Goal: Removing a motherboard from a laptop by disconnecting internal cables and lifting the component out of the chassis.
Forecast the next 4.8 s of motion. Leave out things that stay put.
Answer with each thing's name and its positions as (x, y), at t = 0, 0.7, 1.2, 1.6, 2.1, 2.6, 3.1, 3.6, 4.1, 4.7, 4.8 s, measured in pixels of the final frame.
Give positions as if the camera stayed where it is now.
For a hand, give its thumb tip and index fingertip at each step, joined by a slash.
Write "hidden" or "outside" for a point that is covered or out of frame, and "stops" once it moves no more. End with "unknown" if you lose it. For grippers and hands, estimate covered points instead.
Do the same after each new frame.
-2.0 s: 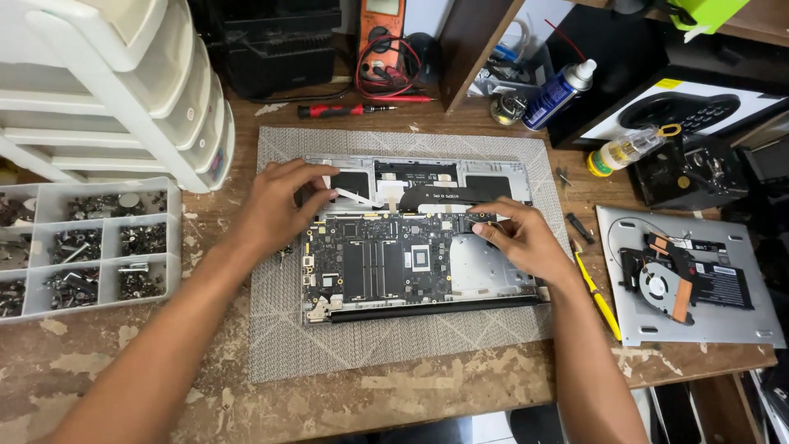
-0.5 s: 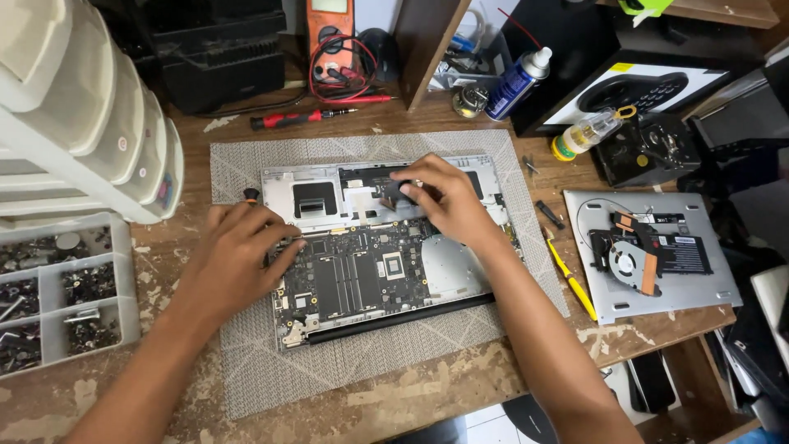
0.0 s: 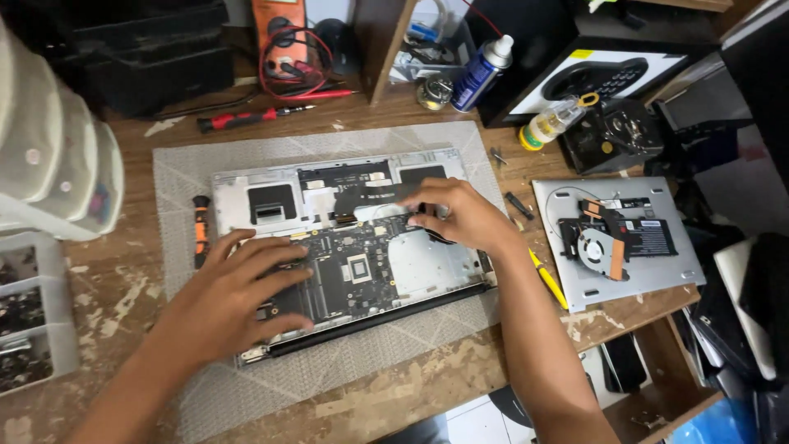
left hand: (308, 324)/(310, 276) (313, 327)/(318, 271) (307, 322)/(312, 267) (229, 281)/(216, 275) (237, 287)/(211, 277) (243, 318)/(237, 274) (254, 320)/(252, 274) (284, 304)/(269, 254) (284, 301)/(273, 262) (317, 303)/(320, 261) (320, 307)/(324, 257)
right hand: (408, 222)/(396, 209) (408, 269)/(386, 224) (386, 257)/(374, 228) (377, 264)/(363, 237) (377, 265)/(362, 237) (373, 269)/(359, 239) (370, 269)/(355, 242) (374, 273)/(360, 235) (374, 269)/(362, 239) (441, 181)/(422, 198) (440, 185)/(423, 202)

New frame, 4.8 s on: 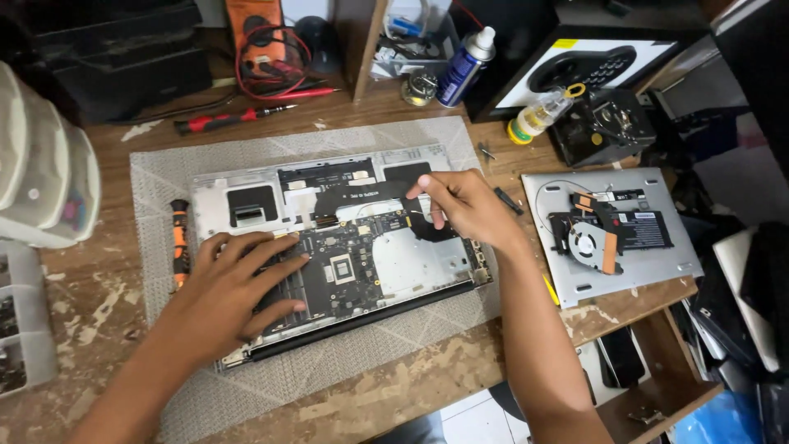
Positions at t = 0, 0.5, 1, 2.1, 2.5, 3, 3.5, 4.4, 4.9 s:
black flat flex cable: (376, 192) (375, 192) (375, 192) (375, 192) (367, 193) (376, 192) (375, 193) (406, 189) (399, 189)
left hand: (301, 310)/(305, 259) (307, 307)/(308, 253) (303, 302)/(305, 247) (270, 279)/(264, 232) (259, 270)/(253, 240) (260, 271)/(256, 240) (284, 258)/(287, 240) (401, 238)/(401, 202) (397, 239)/(397, 204)
right hand: (421, 182)/(406, 201) (397, 232)/(388, 216) (386, 222)/(382, 216) (417, 179)/(413, 171) (385, 202)/(370, 178) (400, 191)/(388, 172) (406, 195)/(394, 192) (417, 198)/(404, 183) (428, 190)/(416, 173)

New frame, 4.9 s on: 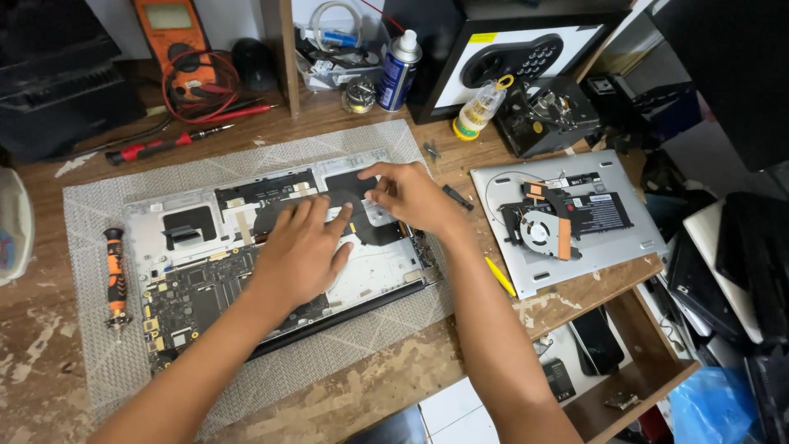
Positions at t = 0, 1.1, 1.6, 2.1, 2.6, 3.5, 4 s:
white ribbon cable: (202, 250) (202, 250) (202, 250) (202, 250) (202, 250) (202, 250) (175, 258)
black flat flex cable: (345, 197) (334, 196) (304, 205) (314, 200) stops
left hand: (345, 247)/(344, 212) (313, 221)/(317, 210) (276, 261)/(268, 231) (161, 241)/(166, 227) (142, 229)/(156, 221) (135, 234)/(146, 226) (143, 273)/(145, 265)
right hand: (372, 196)/(358, 179) (356, 197)/(364, 187) (320, 213)/(314, 212) (276, 263)/(261, 244) (277, 262)/(264, 250) (302, 243)/(269, 240) (187, 253)/(172, 252)

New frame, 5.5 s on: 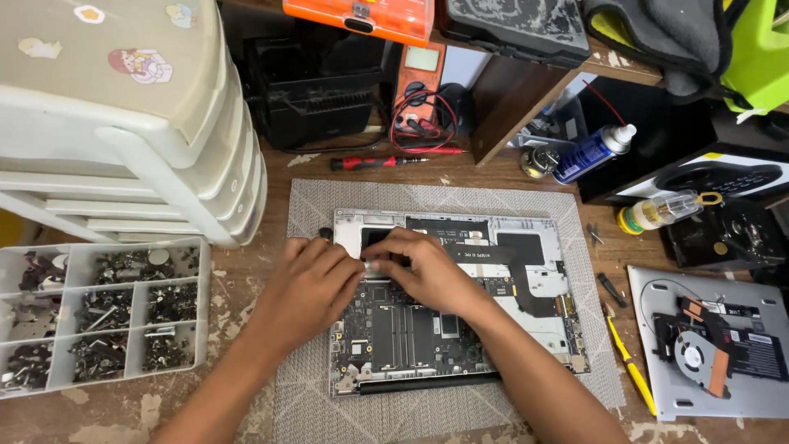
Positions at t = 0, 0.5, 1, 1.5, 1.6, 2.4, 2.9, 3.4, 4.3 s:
white ribbon cable: (371, 265) (371, 267) (369, 264) (369, 261) (368, 261) (367, 265) (369, 265) (368, 264) (387, 260)
left hand: (358, 278)/(358, 275) (357, 277)/(358, 271) (363, 277)/(363, 275) (357, 272)/(364, 273) (355, 271)/(363, 272) (359, 272)/(362, 273) (362, 274)/(361, 275) (333, 249)/(331, 251) (305, 269)/(333, 254)

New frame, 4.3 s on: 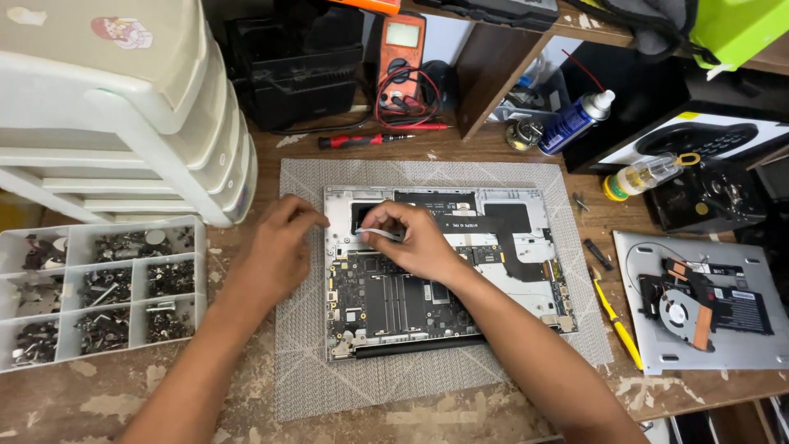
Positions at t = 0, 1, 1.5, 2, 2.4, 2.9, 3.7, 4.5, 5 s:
yellow toothbrush: (615, 321) (615, 321) (615, 321) (605, 295) (579, 258) (395, 229) stops
white ribbon cable: (377, 232) (362, 237) (381, 238) stops
left hand: (298, 244)/(325, 228) (362, 234)/(357, 226) (359, 231)/(361, 229) (357, 230)/(357, 222) (360, 229)/(360, 226) (362, 231)/(364, 228) (362, 235)/(366, 232) (360, 237)/(365, 234) (357, 241)/(365, 237)
right hand: (362, 239)/(363, 230) (363, 234)/(363, 230) (374, 244)/(379, 227) (601, 305)/(608, 279) (586, 274)/(579, 257) (379, 229)/(382, 233) (385, 225)/(386, 234) (388, 227)/(383, 229) (382, 231)/(381, 234)

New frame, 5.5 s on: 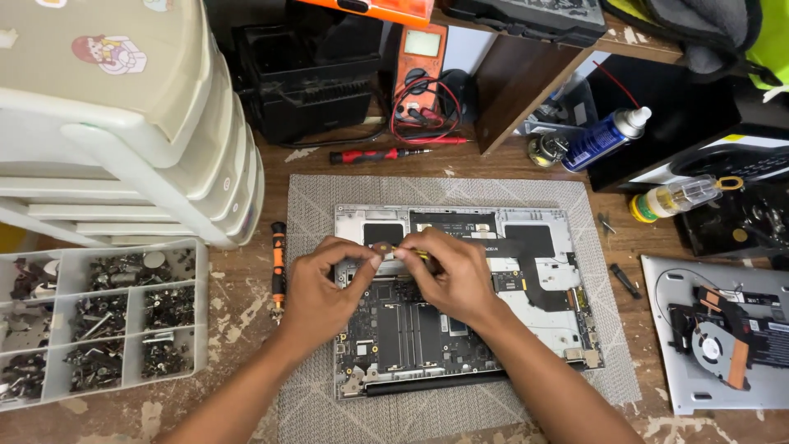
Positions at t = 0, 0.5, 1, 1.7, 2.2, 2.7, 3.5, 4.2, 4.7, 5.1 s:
yellow toothbrush: (419, 255) (422, 249) (421, 247) (419, 252) (420, 250) (426, 251) (420, 255) (414, 255) (428, 246) (437, 219)
left hand: (370, 266)/(376, 262) (372, 266)/(376, 261) (379, 267)/(376, 254) (375, 265)/(362, 259) (376, 265)/(361, 257) (377, 266)/(377, 252) (374, 263)/(378, 254) (373, 266)/(376, 249) (371, 262)/(377, 248) (349, 254)/(360, 245)
right hand: (399, 252)/(396, 257) (405, 246)/(403, 249) (404, 245)/(405, 247) (404, 248)/(401, 251) (405, 252)/(400, 254) (406, 251)/(410, 256) (402, 250)/(409, 262) (397, 247)/(409, 260) (408, 240)/(416, 252) (429, 221)/(422, 218)

